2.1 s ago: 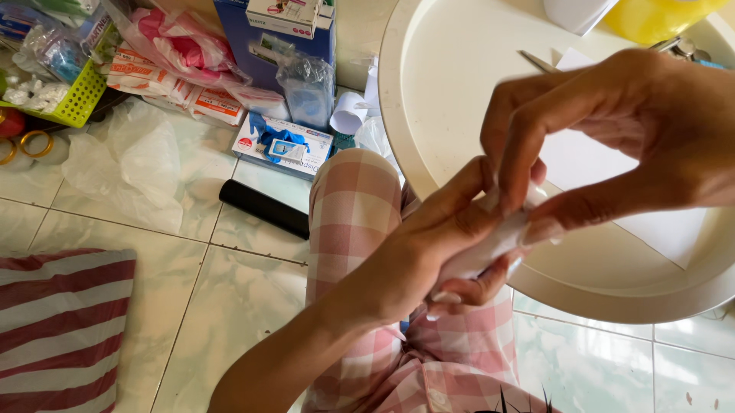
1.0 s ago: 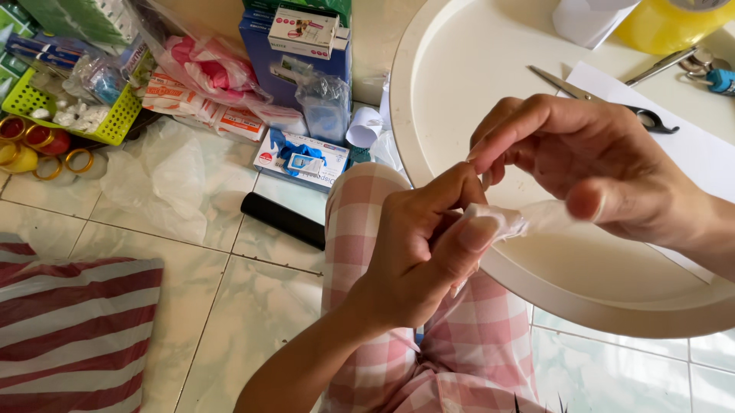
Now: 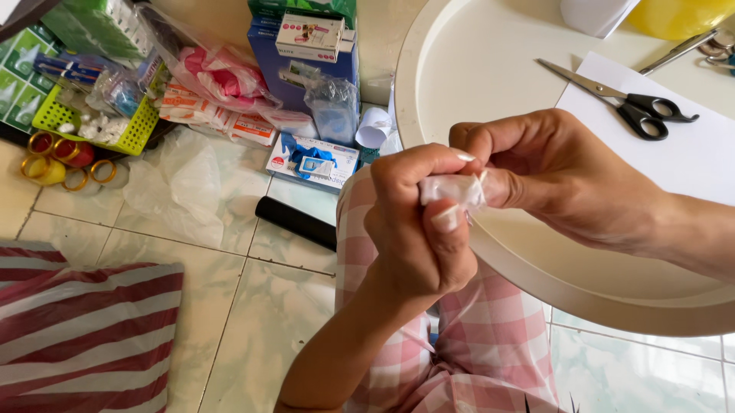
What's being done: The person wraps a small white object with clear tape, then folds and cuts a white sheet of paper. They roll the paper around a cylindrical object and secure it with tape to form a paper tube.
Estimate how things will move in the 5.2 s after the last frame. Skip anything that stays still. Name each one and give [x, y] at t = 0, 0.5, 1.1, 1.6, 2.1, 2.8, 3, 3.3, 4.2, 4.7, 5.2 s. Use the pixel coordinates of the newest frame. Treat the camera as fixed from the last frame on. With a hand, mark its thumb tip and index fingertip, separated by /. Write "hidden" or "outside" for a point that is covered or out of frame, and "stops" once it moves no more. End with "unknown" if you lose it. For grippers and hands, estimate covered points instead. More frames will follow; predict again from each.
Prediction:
small paper-wrapped roll: [452, 192] [446, 190] [500, 192] [529, 174] [579, 143] [573, 185] [564, 182] [550, 75] [514, 22] stops
black-handled scissors: [622, 100] [622, 100] [622, 100] [622, 100] [622, 100] [622, 100] [622, 100] [622, 100] [622, 100] [660, 65] [722, 72]
left hand: [446, 211]/[453, 159] [428, 164]/[465, 173] [484, 147]/[524, 156] [556, 197]/[493, 51] [526, 133]/[554, 66] [567, 208]/[571, 202] [548, 176]/[549, 179] [543, 162]/[503, 92] [523, 189]/[531, 170] [556, 188]/[562, 171] [597, 150]/[578, 132]
right hand: [474, 190]/[471, 201] [477, 198]/[469, 182] [501, 190]/[501, 147] [571, 173]/[517, 138] [645, 61]/[603, 65] [626, 145]/[557, 131] [596, 184]/[572, 150] [574, 88]/[570, 65] outside [629, 111]/[634, 87] [682, 107]/[688, 101]

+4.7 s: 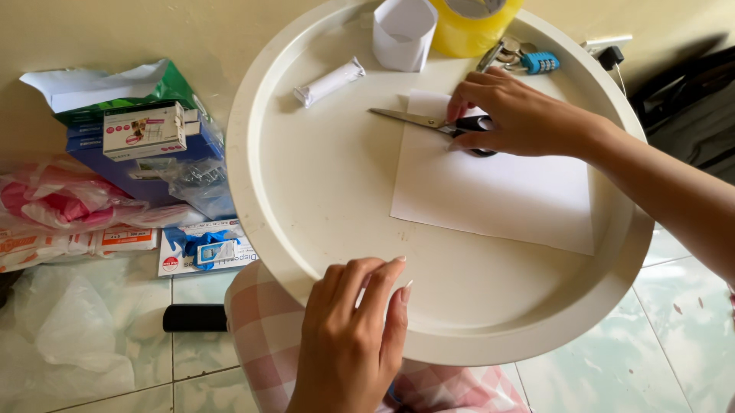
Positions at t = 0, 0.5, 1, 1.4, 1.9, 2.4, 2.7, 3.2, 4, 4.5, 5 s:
black-handled scissors: [450, 127] [504, 115] [616, 75] [543, 80] [537, 75] [591, 103] stops
white paper sheet: [494, 178] [494, 178] [489, 176] [461, 183] [421, 113] [434, 131] [450, 131] [430, 188] [451, 108] [425, 124] [429, 121]
left hand: [403, 287]/[404, 262] [442, 199]/[419, 187] [468, 135]/[427, 62] [451, 102]/[441, 82] [375, 6]/[343, 22] outside/[380, 3] outside/[371, 9] outside [440, 27]/outside [376, 38]/outside [380, 33]/outside
right hand: [457, 147]/[453, 122] [495, 133]/[498, 125] [607, 79]/[576, 67] [543, 98]/[548, 83] [537, 104]/[543, 85] [629, 156]/[614, 153] outside [587, 303]/[567, 315] [469, 2]/outside outside outside

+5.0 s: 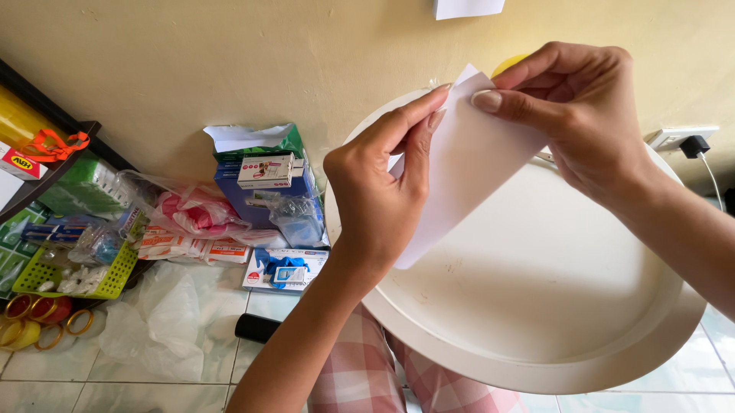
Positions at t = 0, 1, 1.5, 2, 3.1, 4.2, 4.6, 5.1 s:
white paper sheet: [465, 166] [472, 166] [464, 177] [463, 173] [454, 190] [498, 245] [458, 217] [395, 190]
left hand: [430, 117]/[441, 94] [449, 125]/[453, 101] [441, 130]/[444, 107] [439, 133]/[440, 114] [401, 108]/[402, 120] [483, 135]/[467, 148] [407, 114]/[372, 139] [338, 117]/[336, 128]
right hand: [481, 102]/[499, 89] [478, 101]/[490, 78] [478, 112]/[489, 78] [475, 107]/[487, 89] [516, 100]/[523, 103] [485, 146]/[485, 141] [520, 193]/[511, 185] [548, 189]/[548, 196]

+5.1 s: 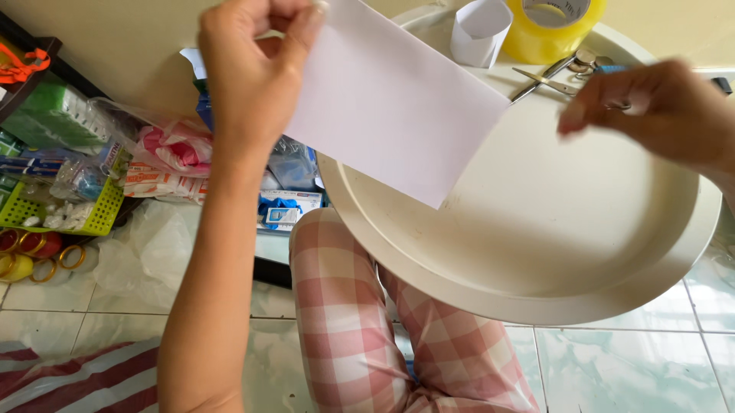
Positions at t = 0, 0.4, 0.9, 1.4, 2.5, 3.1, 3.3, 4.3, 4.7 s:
black-handled scissors: [568, 89] [568, 89] [568, 89] [568, 89] [568, 89] [568, 89] [568, 89] [596, 93] [685, 91]
white paper sheet: [390, 103] [470, 108] [415, 116] [497, 183] [515, 170] [530, 174] [521, 180] [452, 129] [410, 100]
left hand: [324, 2]/[321, 19] [441, 39]/[414, 26] [352, 67]/[354, 75] [450, 151]/[454, 143] [467, 162]/[438, 81] [458, 154]/[460, 87] [458, 159]/[429, 59] [427, 134]/[438, 121] [393, 107]/[380, 67]
right hand: [564, 111]/[561, 121] [482, 47]/[487, 40] [533, 72]/[537, 63] [498, 152]/[494, 150] [537, 114]/[539, 131] [547, 131]/[541, 151] [550, 147]/[534, 144] [627, 113]/[610, 91] [679, 114]/[665, 79]

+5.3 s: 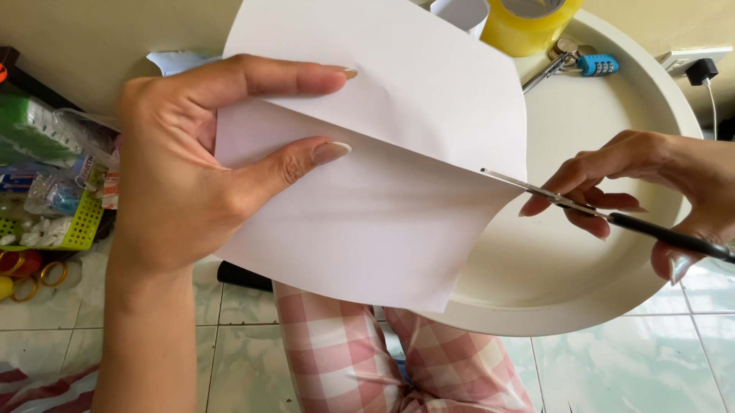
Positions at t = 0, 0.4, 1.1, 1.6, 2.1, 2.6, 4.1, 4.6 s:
black-handled scissors: [603, 215] [588, 216] [566, 214] [542, 217] [537, 225] [541, 228] [551, 138] [570, 131]
white paper sheet: [379, 149] [368, 154] [374, 165] [388, 177] [406, 201] [426, 201] [430, 235] [433, 241]
left hand: [348, 141]/[331, 82] [339, 144]/[318, 86] [354, 164]/[339, 102] [381, 185]/[377, 125] [416, 208]/[419, 142] [405, 182]/[416, 130] [393, 183]/[395, 141] [400, 196]/[406, 178]
right hand: [660, 280]/[527, 218] [645, 280]/[525, 213] [609, 274]/[536, 207] [590, 267]/[534, 210] [581, 287]/[523, 218] [583, 286]/[529, 223] [570, 169]/[567, 142] [605, 168]/[618, 135]

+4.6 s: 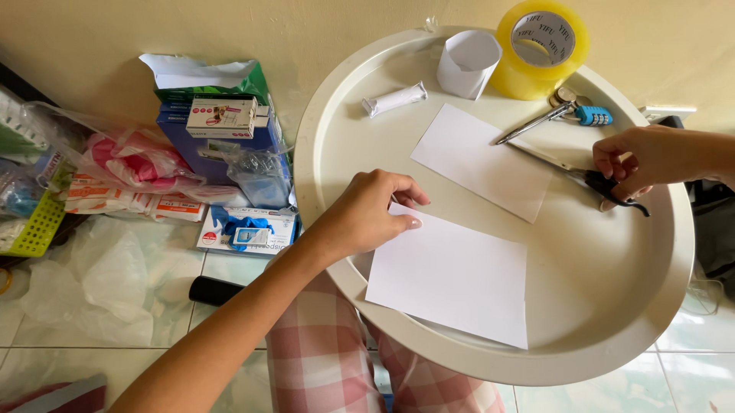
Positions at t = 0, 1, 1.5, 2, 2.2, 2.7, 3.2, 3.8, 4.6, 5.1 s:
white paper sheet: [450, 275] [444, 220] [437, 203] [454, 191] [458, 188] [456, 191] [446, 187] [442, 185] stops
small gold-capped bottle: hidden hidden [68, 35] [469, 230] [465, 233] [461, 234] [454, 233] [450, 231] [452, 231] [447, 227]
left hand: [418, 226]/[425, 209] [400, 206]/[399, 183] [419, 268]/[418, 217] [437, 263]/[437, 223] [438, 259]/[439, 221] [416, 251]/[429, 232] [413, 251]/[419, 232] [409, 239]/[429, 218] [419, 228]/[420, 236] [434, 233]/[435, 226]

